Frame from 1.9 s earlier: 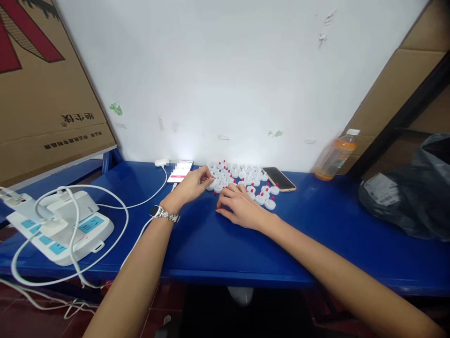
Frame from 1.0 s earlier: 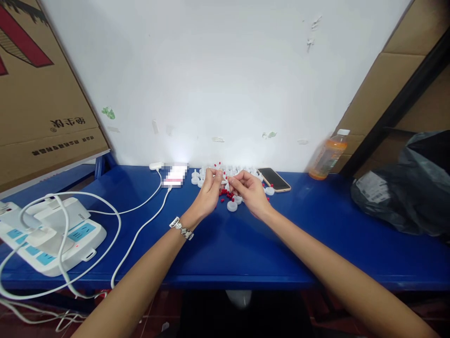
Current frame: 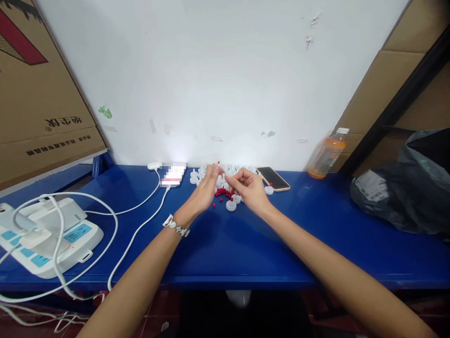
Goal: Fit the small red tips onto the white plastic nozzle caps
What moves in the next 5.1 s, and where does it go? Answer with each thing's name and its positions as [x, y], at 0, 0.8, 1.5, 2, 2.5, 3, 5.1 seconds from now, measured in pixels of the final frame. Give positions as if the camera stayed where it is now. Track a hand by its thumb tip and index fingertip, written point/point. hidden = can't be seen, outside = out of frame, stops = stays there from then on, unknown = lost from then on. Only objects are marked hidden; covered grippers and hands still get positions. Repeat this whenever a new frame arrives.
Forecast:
white plastic nozzle cap: hidden [205, 182] [216, 182] [222, 181] [222, 183] [219, 194] hidden
white plastic nozzle cap: hidden hidden hidden hidden hidden [205, 187] [220, 185]
left hand: [215, 166]/[221, 175] [213, 181]/[213, 182] [217, 170]/[224, 181] [224, 173]/[219, 183] [219, 172]/[222, 181] [205, 164]/[209, 174] [214, 169]/[220, 180]
right hand: [227, 177]/[234, 185] [220, 200]/[223, 198] [227, 178]/[230, 181] [224, 178]/[230, 182] [225, 177]/[231, 184] [221, 189]/[227, 194] [225, 178]/[233, 185]

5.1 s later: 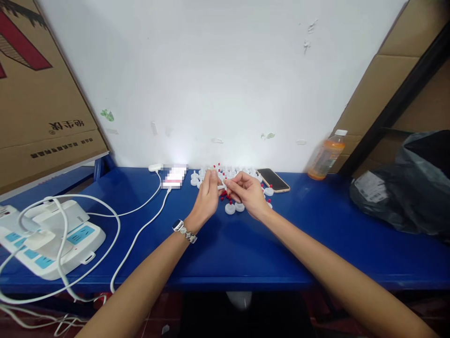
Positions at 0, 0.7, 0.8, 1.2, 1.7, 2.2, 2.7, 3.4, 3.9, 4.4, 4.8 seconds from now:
white plastic nozzle cap: hidden hidden hidden hidden hidden hidden [204, 182] [203, 181] [216, 185] [221, 186] [220, 187]
small red tip: hidden hidden hidden hidden hidden [216, 209] [216, 209] [223, 192] [229, 177] hidden hidden
left hand: [215, 172]/[221, 182] [210, 168]/[220, 181] [210, 168]/[219, 181] [212, 169]/[215, 178] [210, 171]/[214, 181] [208, 167]/[212, 177] [209, 181]/[210, 179] [213, 176]/[213, 177] [215, 171]/[219, 183] [215, 173]/[221, 183] [212, 173]/[221, 184]
right hand: [225, 181]/[233, 187] [220, 184]/[230, 190] [220, 183]/[229, 189] [219, 181]/[228, 191] [221, 183]/[217, 196] [229, 189]/[230, 195] [225, 208]/[226, 207] [217, 201]/[219, 202] [229, 177]/[233, 182] [225, 179]/[232, 188] [225, 184]/[228, 196]

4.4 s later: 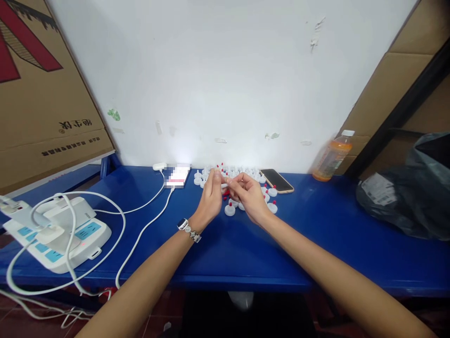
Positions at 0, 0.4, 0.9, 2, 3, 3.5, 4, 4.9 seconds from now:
white plastic nozzle cap: [224, 186] [224, 187] [216, 195] hidden hidden hidden hidden hidden
white plastic nozzle cap: hidden hidden [208, 180] [215, 183] [222, 185] [223, 183] [225, 184] [212, 175]
left hand: [219, 172]/[224, 182] [215, 172]/[224, 184] [206, 163]/[212, 174] [222, 185]/[221, 187] [230, 190]/[227, 187] [232, 187]/[229, 185] [231, 188]/[230, 184] [198, 181]/[201, 180]
right hand: [229, 178]/[236, 188] [229, 183]/[231, 195] [222, 192]/[223, 197] [224, 180]/[221, 185] [227, 176]/[229, 180] [229, 172]/[236, 179] [227, 174]/[231, 186] [208, 175]/[211, 172]

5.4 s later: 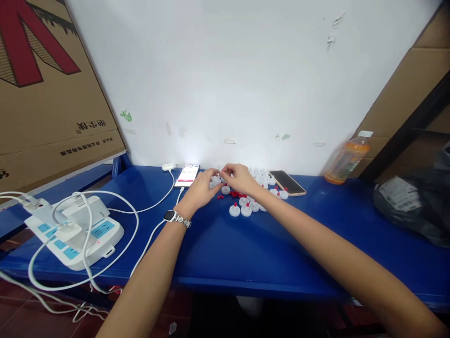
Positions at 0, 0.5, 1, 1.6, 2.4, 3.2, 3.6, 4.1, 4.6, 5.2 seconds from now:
white plastic nozzle cap: [215, 180] [215, 179] [229, 180] [235, 184] [236, 180] hidden hidden hidden hidden hidden
white plastic nozzle cap: hidden hidden hidden hidden hidden hidden hidden [211, 181] [220, 179] [224, 182]
small red tip: [220, 197] [229, 187] [240, 175] [240, 178] hidden hidden hidden hidden hidden hidden
left hand: [224, 183]/[221, 176] [220, 181]/[219, 181] [234, 179]/[234, 184] [241, 184]/[238, 189] [243, 186]/[238, 167] [227, 184]/[227, 183] [227, 185]/[227, 185] [211, 182]/[214, 181] [225, 182]/[225, 179] [229, 183]/[229, 183]
right hand: [221, 172]/[221, 177] [223, 197]/[225, 197] [240, 176]/[242, 178] [241, 177]/[243, 180] [239, 170]/[242, 178] [236, 166]/[234, 167] [235, 169]/[233, 170] [222, 175]/[223, 176] [230, 177]/[231, 182] [233, 184]/[234, 184]

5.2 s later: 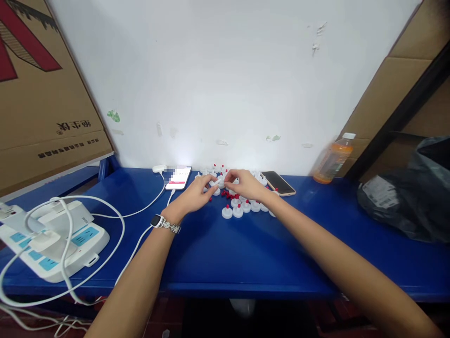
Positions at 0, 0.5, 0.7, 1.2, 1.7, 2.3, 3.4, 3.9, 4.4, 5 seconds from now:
white plastic nozzle cap: [214, 184] [224, 184] [225, 183] [224, 181] [214, 176] hidden hidden hidden hidden hidden
white plastic nozzle cap: hidden hidden hidden hidden hidden [201, 183] [210, 183] [220, 184] [225, 189] [227, 188]
left hand: [219, 185]/[219, 185] [229, 186]/[229, 185] [230, 184]/[231, 185] [229, 180]/[230, 184] [202, 177]/[204, 179] [205, 184]/[205, 184] [219, 184]/[216, 183] [228, 187]/[227, 182] [235, 192]/[233, 190] [232, 194]/[232, 182]
right hand: [224, 185]/[225, 186] [231, 178]/[231, 180] [232, 176]/[235, 181] [229, 176]/[233, 189] [218, 174]/[217, 177] [213, 176]/[216, 179] [226, 179]/[227, 181] [233, 176]/[235, 179] [231, 180]/[236, 184] [232, 179]/[237, 191]

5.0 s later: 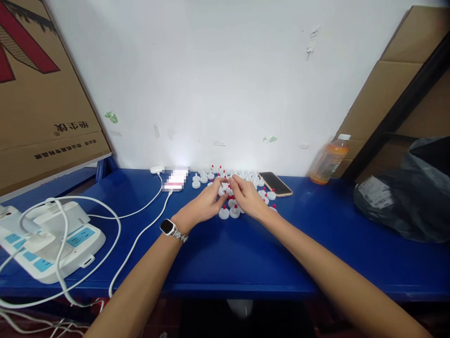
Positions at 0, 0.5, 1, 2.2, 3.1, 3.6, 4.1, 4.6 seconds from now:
white plastic nozzle cap: [224, 189] [224, 189] [212, 175] hidden hidden hidden hidden hidden
white plastic nozzle cap: hidden hidden [198, 183] [206, 187] [205, 185] [217, 184] [225, 187] [227, 187]
small red tip: hidden hidden [208, 200] hidden hidden [228, 179] stops
left hand: [228, 195]/[229, 183] [230, 194]/[230, 182] [204, 189]/[204, 185] [215, 187]/[214, 176] [209, 189]/[208, 188] [222, 186]/[221, 187] [230, 192]/[231, 187] [231, 191]/[231, 188]
right hand: [229, 179]/[234, 191] [228, 180]/[232, 191] [216, 171]/[218, 176] [217, 174]/[218, 177] [216, 199]/[218, 199] [228, 180]/[233, 185] [230, 178]/[233, 187] [233, 176]/[239, 188]

